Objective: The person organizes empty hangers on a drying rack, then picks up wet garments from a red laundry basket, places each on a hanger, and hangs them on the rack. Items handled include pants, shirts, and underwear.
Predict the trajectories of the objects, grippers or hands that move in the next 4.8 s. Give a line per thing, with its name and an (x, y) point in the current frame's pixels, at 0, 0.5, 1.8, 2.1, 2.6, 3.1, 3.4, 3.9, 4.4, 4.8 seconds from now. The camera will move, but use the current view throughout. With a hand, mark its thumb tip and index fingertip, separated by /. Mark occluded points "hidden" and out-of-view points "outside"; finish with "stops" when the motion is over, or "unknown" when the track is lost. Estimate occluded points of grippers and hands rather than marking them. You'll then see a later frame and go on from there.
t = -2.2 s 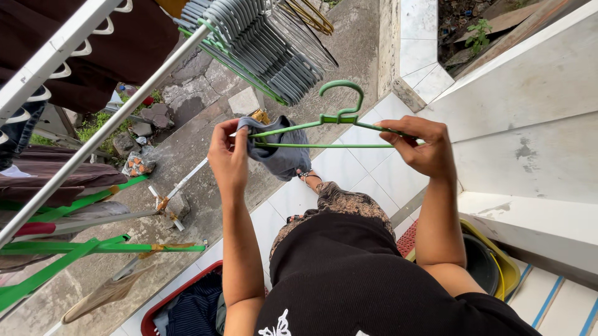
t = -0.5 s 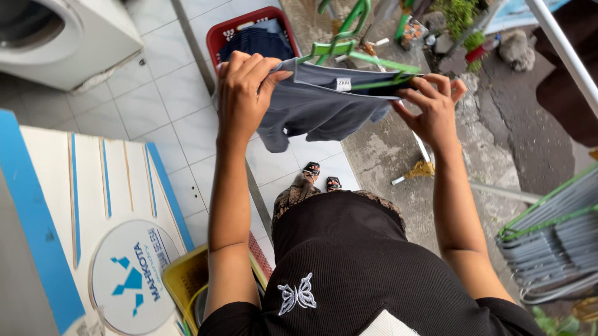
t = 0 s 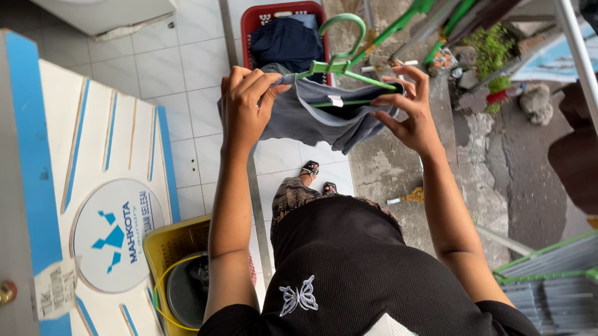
green plastic hanger: (331, 73) (261, 105) (199, 189) (247, 136) (317, 76) (392, 45) (491, 61) (590, 136) outside (566, 11)
blue-grey shirt: (318, 117) (278, 129) (266, 208) (279, 175) (340, 105) (373, 111) (394, 108) (469, 147) (497, 100) (442, 58)
left hand: (289, 85)/(279, 81) (226, 136)/(214, 130) (202, 236)/(192, 241) (222, 196)/(211, 197) (263, 99)/(257, 97) (334, 52)/(326, 49) (433, 42)/(429, 35) (531, 114)/(567, 71) (493, 119)/(511, 93) (419, 84)/(421, 62)
right hand: (370, 113)/(374, 101) (338, 94)/(339, 88) (247, 144)/(247, 136) (293, 111)/(292, 102) (385, 85)/(392, 68) (468, 86)/(480, 59) (490, 116)/(493, 101) (537, 179)/(536, 181) (577, 61)/(570, 62) (512, 28)/(507, 31)

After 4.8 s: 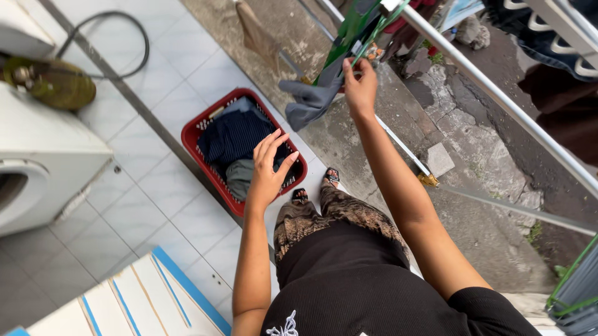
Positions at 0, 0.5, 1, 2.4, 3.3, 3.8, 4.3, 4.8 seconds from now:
green plastic hanger: (374, 35) (320, 51) (320, 51) (320, 51) hidden hidden hidden hidden
blue-grey shirt: (316, 93) (334, 34) stops
olive green shirt: (241, 177) (241, 177) (246, 171) (250, 129) (195, 141) (138, 183) (151, 189) (172, 199)
left hand: (296, 156)/(287, 136) (207, 178)/(193, 164) (191, 181)/(173, 170) (211, 161)/(214, 150) (90, 188)/(89, 183) (37, 258)/(32, 241) (81, 289)/(29, 317) (106, 271)/(98, 268)
right hand: (345, 61)/(345, 62) (291, 92)/(312, 76) (235, 160)/(231, 149) (229, 166)/(230, 128) (166, 142)/(146, 113) (171, 196)/(171, 186) (124, 195)/(107, 194) (128, 271)/(102, 264)

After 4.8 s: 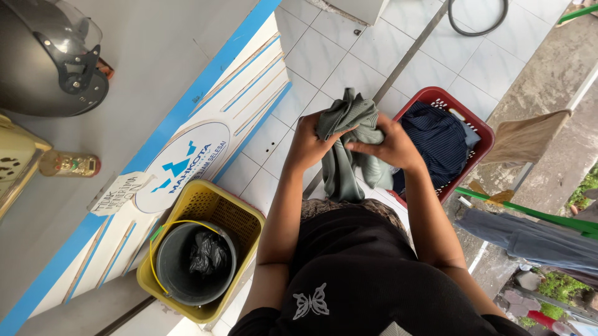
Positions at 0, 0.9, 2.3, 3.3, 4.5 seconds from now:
olive green shirt: (350, 135) (396, 142) (400, 135) outside outside
left hand: (347, 128)/(346, 119) (392, 157)/(393, 135) (361, 70)/(361, 63) (515, 315)/(508, 318) outside
right hand: (347, 147)/(350, 121) (411, 135)/(419, 125) (465, 150)/(476, 148) outside outside

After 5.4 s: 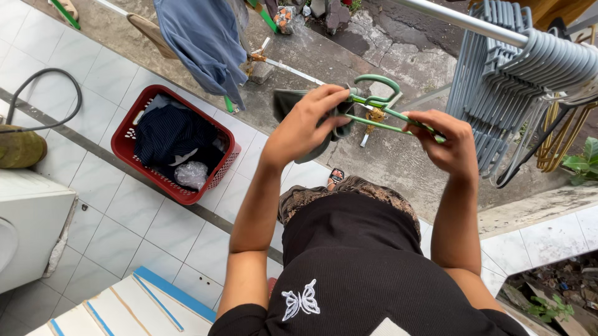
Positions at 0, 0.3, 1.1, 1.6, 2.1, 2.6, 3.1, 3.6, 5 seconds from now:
olive green shirt: (308, 117) (312, 127) (298, 116) (325, 111) (334, 117) (302, 104) (289, 102) (260, 67) (350, 64)
green plastic hanger: (376, 105) (350, 91) (287, 76) (318, 79) (336, 71) (321, 66) (306, 49) outside hidden
left hand: (347, 119)/(352, 93) (311, 98)/(319, 82) (255, 90)/(255, 78) (289, 90)/(290, 77) (284, 98)/(284, 87) (262, 73)/(264, 64) (257, 43)/(262, 20) (220, 74)/(213, 43) (171, 247)/(145, 250)
right hand: (412, 129)/(406, 117) (398, 106)/(404, 96) (376, 86)/(371, 82) (376, 100)/(386, 84) (370, 82)/(368, 75) (342, 90)/(339, 83) (318, 85)/(319, 81) (239, 23)/(249, 22) (202, 204)/(187, 189)

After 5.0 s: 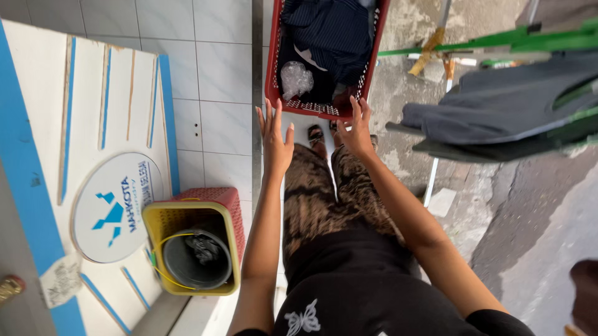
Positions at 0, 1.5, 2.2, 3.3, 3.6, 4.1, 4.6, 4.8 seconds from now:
white undergarment: (310, 59) (310, 59) (310, 59) (349, 33) (353, 82) (295, 95) (272, 101) (265, 109)
navy pinstriped garment: (332, 33) (332, 33) (296, 31) (336, 40) stops
left hand: (291, 125)/(280, 100) (299, 103)/(290, 91) (301, 107)/(294, 101) (283, 120)/(284, 106) (278, 139)/(266, 112) (249, 149)/(237, 121) (224, 174)/(195, 147) (227, 194)/(187, 160)
right hand: (340, 120)/(354, 94) (319, 52)/(331, 30) (317, 78)/(333, 73) (351, 26)/(366, 29) (341, 122)/(336, 116) (304, 172)/(311, 131) (278, 177)/(279, 162) (269, 196)/(262, 165)

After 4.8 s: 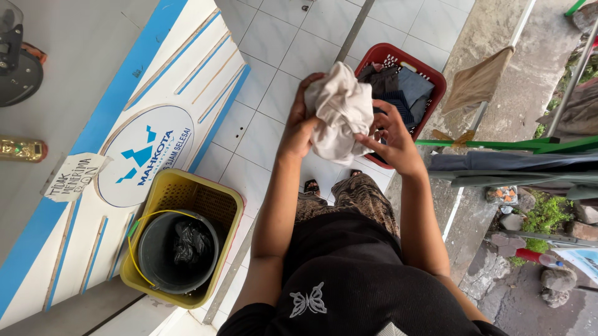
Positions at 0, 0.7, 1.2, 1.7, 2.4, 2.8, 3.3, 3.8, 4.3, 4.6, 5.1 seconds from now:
white undergarment: (339, 114) (279, 118) (260, 117) (293, 100) (377, 139) (388, 170) (373, 148) (365, 120) (349, 126) (341, 133) (330, 125)
left hand: (325, 123)/(321, 78) (247, 120)/(238, 108) (219, 104)/(214, 98) (242, 85)/(242, 84) (363, 154)/(360, 133) (362, 157)/(362, 155) (336, 113)/(331, 107) (288, 84)/(285, 85) (295, 85)/(306, 87) (307, 108)/(308, 91) (252, 93)/(262, 70)
right hand: (360, 137)/(367, 111) (292, 109)/(297, 81) (264, 116)/(268, 97) (373, 108)/(370, 94) (415, 117)/(418, 107) (439, 164)/(441, 142) (492, 162)/(498, 150) (480, 137)/(472, 138) (439, 133)/(433, 138) (438, 127)/(433, 131) (441, 127)/(441, 127)

